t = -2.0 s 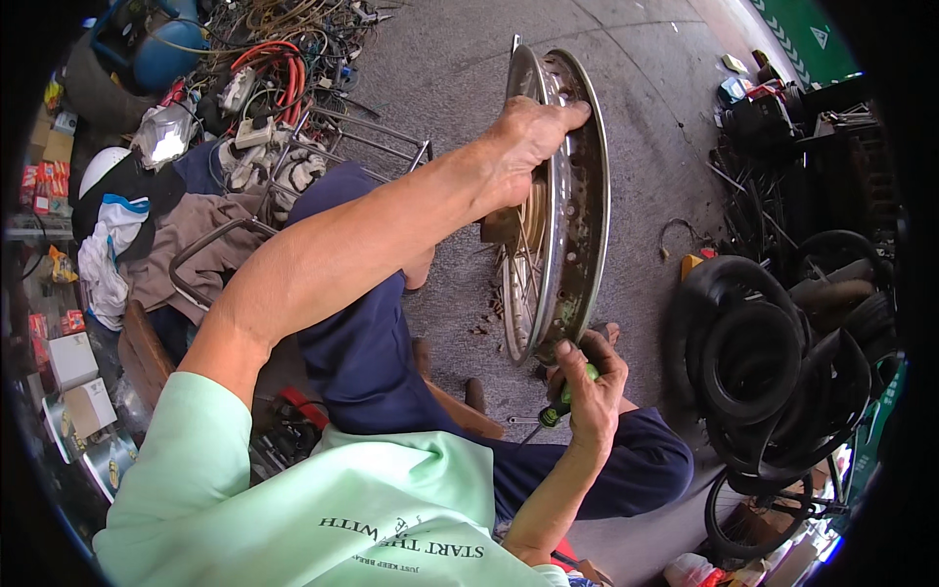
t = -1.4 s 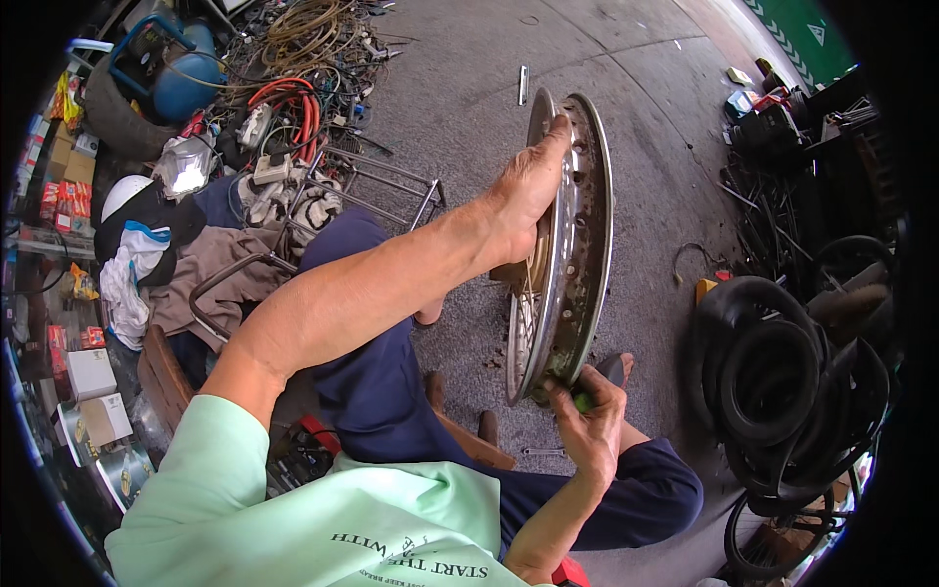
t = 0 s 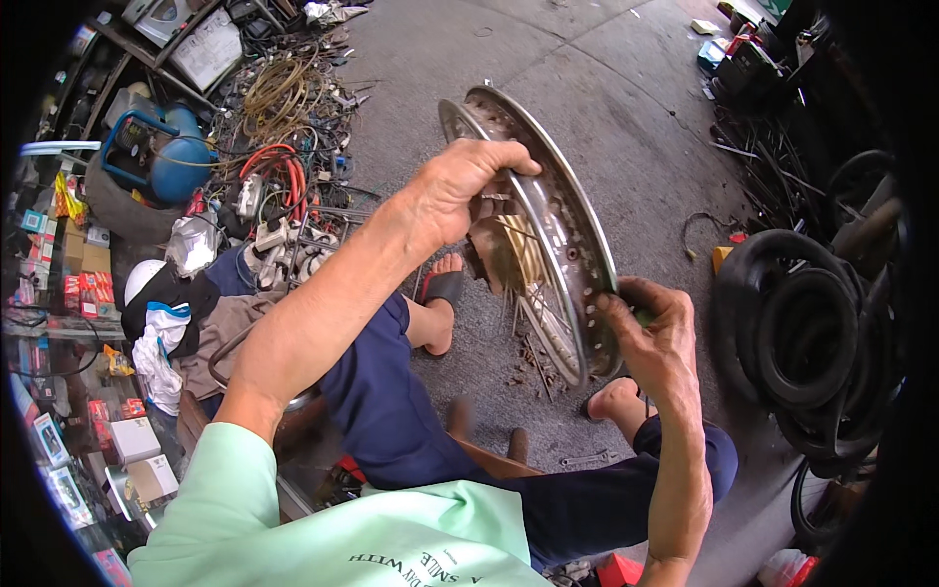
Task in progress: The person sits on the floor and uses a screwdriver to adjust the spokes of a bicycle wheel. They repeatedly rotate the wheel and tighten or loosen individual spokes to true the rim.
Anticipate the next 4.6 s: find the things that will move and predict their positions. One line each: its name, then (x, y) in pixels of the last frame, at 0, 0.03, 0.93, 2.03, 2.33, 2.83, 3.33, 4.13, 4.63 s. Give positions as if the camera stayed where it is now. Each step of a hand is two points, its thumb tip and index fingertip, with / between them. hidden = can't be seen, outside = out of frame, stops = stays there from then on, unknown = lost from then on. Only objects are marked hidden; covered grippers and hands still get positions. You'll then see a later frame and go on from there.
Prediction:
metal spoked wheel rim with hub: (540, 238) (538, 235) (530, 229) (525, 233) (538, 248) (543, 261) (551, 280) (542, 266) (538, 258)
green and black screwdriver: (641, 314) (642, 313) hidden hidden (672, 410) (732, 371) (797, 314) (703, 277) (677, 267)
left hand: (534, 157)/(533, 161) (535, 154)/(534, 161) (484, 103)/(498, 123) (454, 125)/(475, 140) (497, 136)/(512, 153) (557, 155)/(563, 181) (575, 239)/(569, 252) (532, 296)/(541, 255) (533, 290)/(534, 235)
right hand: (602, 298)/(603, 290) (605, 297)/(606, 288) (625, 279)/(626, 295) (611, 271)/(621, 298) (629, 323)/(632, 341) (579, 405)/(585, 404) unknown

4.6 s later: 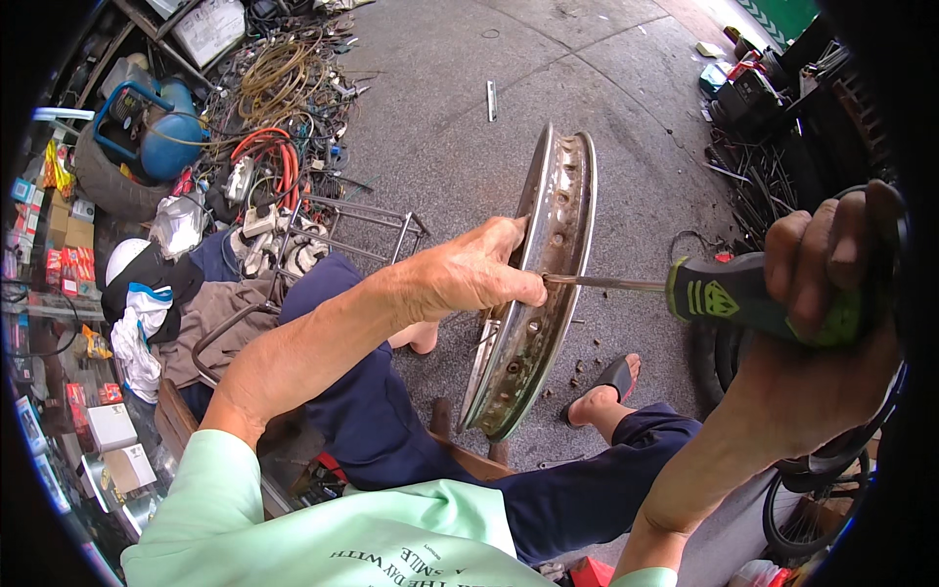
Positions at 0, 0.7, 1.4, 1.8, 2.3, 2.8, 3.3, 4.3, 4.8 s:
metal spoked wheel rim with hub: (543, 267) (544, 252) (547, 231) (547, 230) (553, 271) (555, 278) (558, 284) (561, 290) (519, 254)
green and black screwdriver: (693, 291) (653, 162) (623, 98) (602, 62) (689, 175) (715, 381) (695, 361) (693, 361) (555, 396)
left hand: (541, 299)/(537, 243) (596, 282)/(558, 233) (587, 259)/(569, 215) (585, 254)/(566, 208) (579, 223)/(566, 208) (576, 194)/(570, 194) (575, 216)/(563, 215) (575, 190)/(564, 183) (577, 195)/(560, 194)
right hand: (897, 282)/(868, 210) outside/(731, 28) outside outside (835, 122)/(806, 126) unknown

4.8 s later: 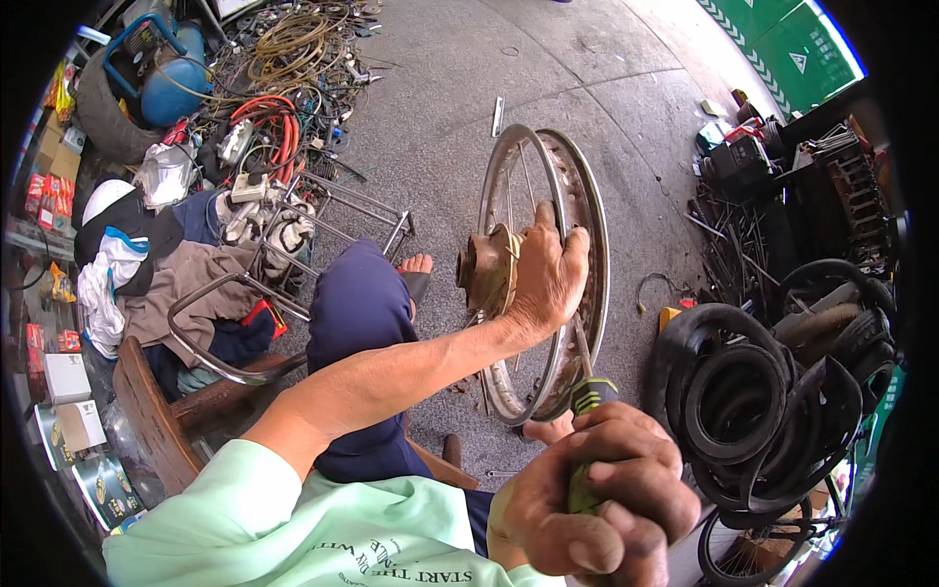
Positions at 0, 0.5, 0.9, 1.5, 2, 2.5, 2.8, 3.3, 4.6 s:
metal spoked wheel rim with hub: (516, 271) (523, 286) (526, 286) (527, 275) (523, 282) (520, 258) (529, 268) (550, 294) (582, 286)
green and black screwdriver: (593, 396) (676, 435) (655, 481) (666, 458) (667, 451) (710, 364) (587, 285) (673, 348) (701, 331)
left hand: (582, 229)/(564, 224) (587, 217)/(582, 281) (589, 245)/(589, 307) (583, 233)/(588, 288) (584, 221)/(577, 270) (532, 136)/(545, 161) (554, 159)/(555, 182) (444, 231)/(471, 174) (530, 238)/(578, 185)
right hand: (653, 532)/(656, 485) (713, 459)/(725, 440) (666, 482)/(650, 526) (661, 472)/(680, 511) (665, 479)/(701, 466) (657, 370)/(686, 364) (580, 320)/(613, 297) (651, 371)/(665, 360) (677, 342)/(693, 335)

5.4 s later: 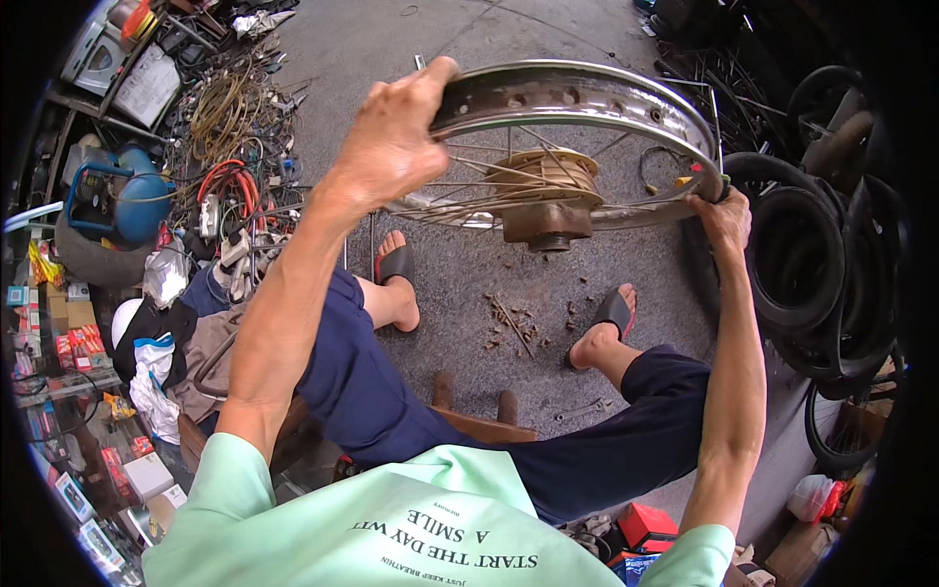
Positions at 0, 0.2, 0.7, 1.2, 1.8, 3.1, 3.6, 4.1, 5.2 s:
metal spoked wheel rim with hub: (558, 161) (538, 165) (525, 162) (552, 164) (514, 164) (576, 203) (578, 203) (577, 196) (525, 155)
green and black screwdriver: (717, 173) (706, 157) (684, 137) (708, 166) (670, 152) (755, 226) (750, 221) (722, 174) outside
left hand: (435, 131)/(451, 97) (452, 138)/(477, 95) (403, 160)/(418, 113) (418, 137)/(438, 106) (435, 140)/(426, 102) (587, 199)/(557, 163) (582, 198)/(558, 163) (577, 192)/(552, 154) (518, 163)/(487, 135)
right hand: (689, 199)/(706, 194) (671, 175)/(695, 171) (670, 157)/(687, 153) (694, 185)/(705, 180) (658, 176)/(672, 170) (847, 226)/(846, 224) (841, 225)/(843, 222) (779, 108)/(812, 100) unknown

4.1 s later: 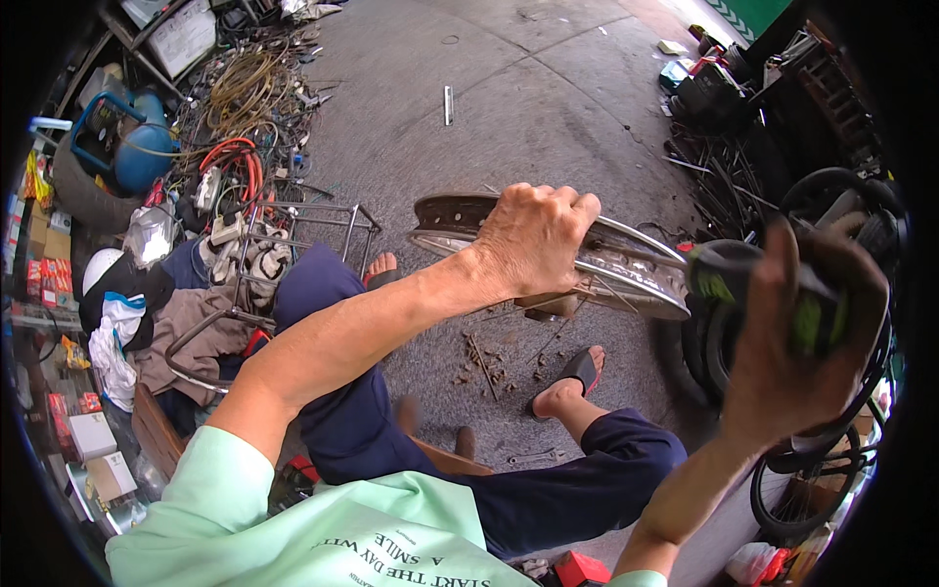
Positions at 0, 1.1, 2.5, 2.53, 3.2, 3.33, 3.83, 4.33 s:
metal spoked wheel rim with hub: (580, 261) (542, 216) (535, 254) (533, 254) (488, 265) stops
green and black screwdriver: (719, 276) (636, 102) (615, 199) (614, 200) (593, 204) (596, 191) (560, 170) (595, 210)
left hand: (580, 258)/(566, 220) (533, 221)/(512, 189) (544, 318)/(516, 265) (545, 322)/(517, 268) (545, 300)/(558, 297) (547, 297)/(560, 298) (546, 290)/(563, 285) (550, 292)/(560, 293)
right hand: (776, 235)/(803, 230) (745, 23)/(717, 44) (786, 68)/(738, 49) (796, 69)/(745, 48) (768, 37)/(715, 52) (782, 51)/(713, 37) (806, 103)/(740, 82) (789, 93)/(716, 42)

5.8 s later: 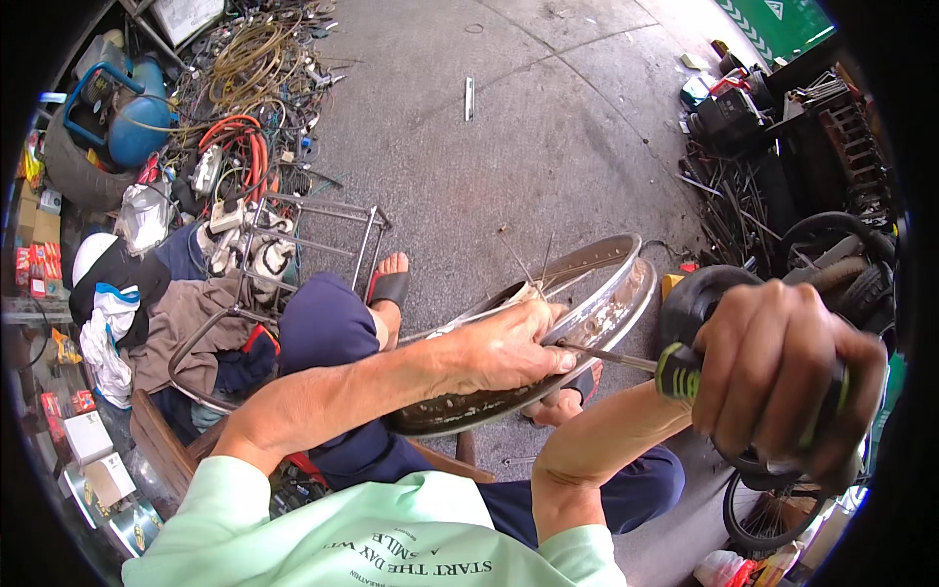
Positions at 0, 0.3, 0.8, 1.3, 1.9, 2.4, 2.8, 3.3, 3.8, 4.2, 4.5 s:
metal spoked wheel rim with hub: (536, 311) (541, 314) (528, 320) (531, 311) (539, 321) (526, 309) (526, 308) (509, 314) stops
green and black screwdriver: (678, 371) (703, 342) (688, 353) (695, 327) (697, 364) (703, 336) (698, 345) (706, 357) (707, 351) (702, 323) (708, 339)
left hand: (589, 359)/(594, 348) (567, 348)/(576, 319) (572, 371)/(560, 343) (577, 370)/(562, 341) (576, 349)/(564, 308) (574, 355)/(575, 348) (567, 368)/(576, 356) (572, 376)/(587, 354) (564, 373)/(573, 357) (569, 368)/(586, 347) (567, 378)/(584, 352)
right hand: (821, 505)/(826, 456) (870, 294)/(840, 236) (870, 324)/(823, 323) (871, 326)/(837, 314) (854, 368)/(836, 323) (861, 315)/(844, 306) (869, 373)/(843, 382) (872, 330)/(844, 314) (867, 366)/(845, 379) (868, 305)/(844, 250) (877, 302)/(839, 309)

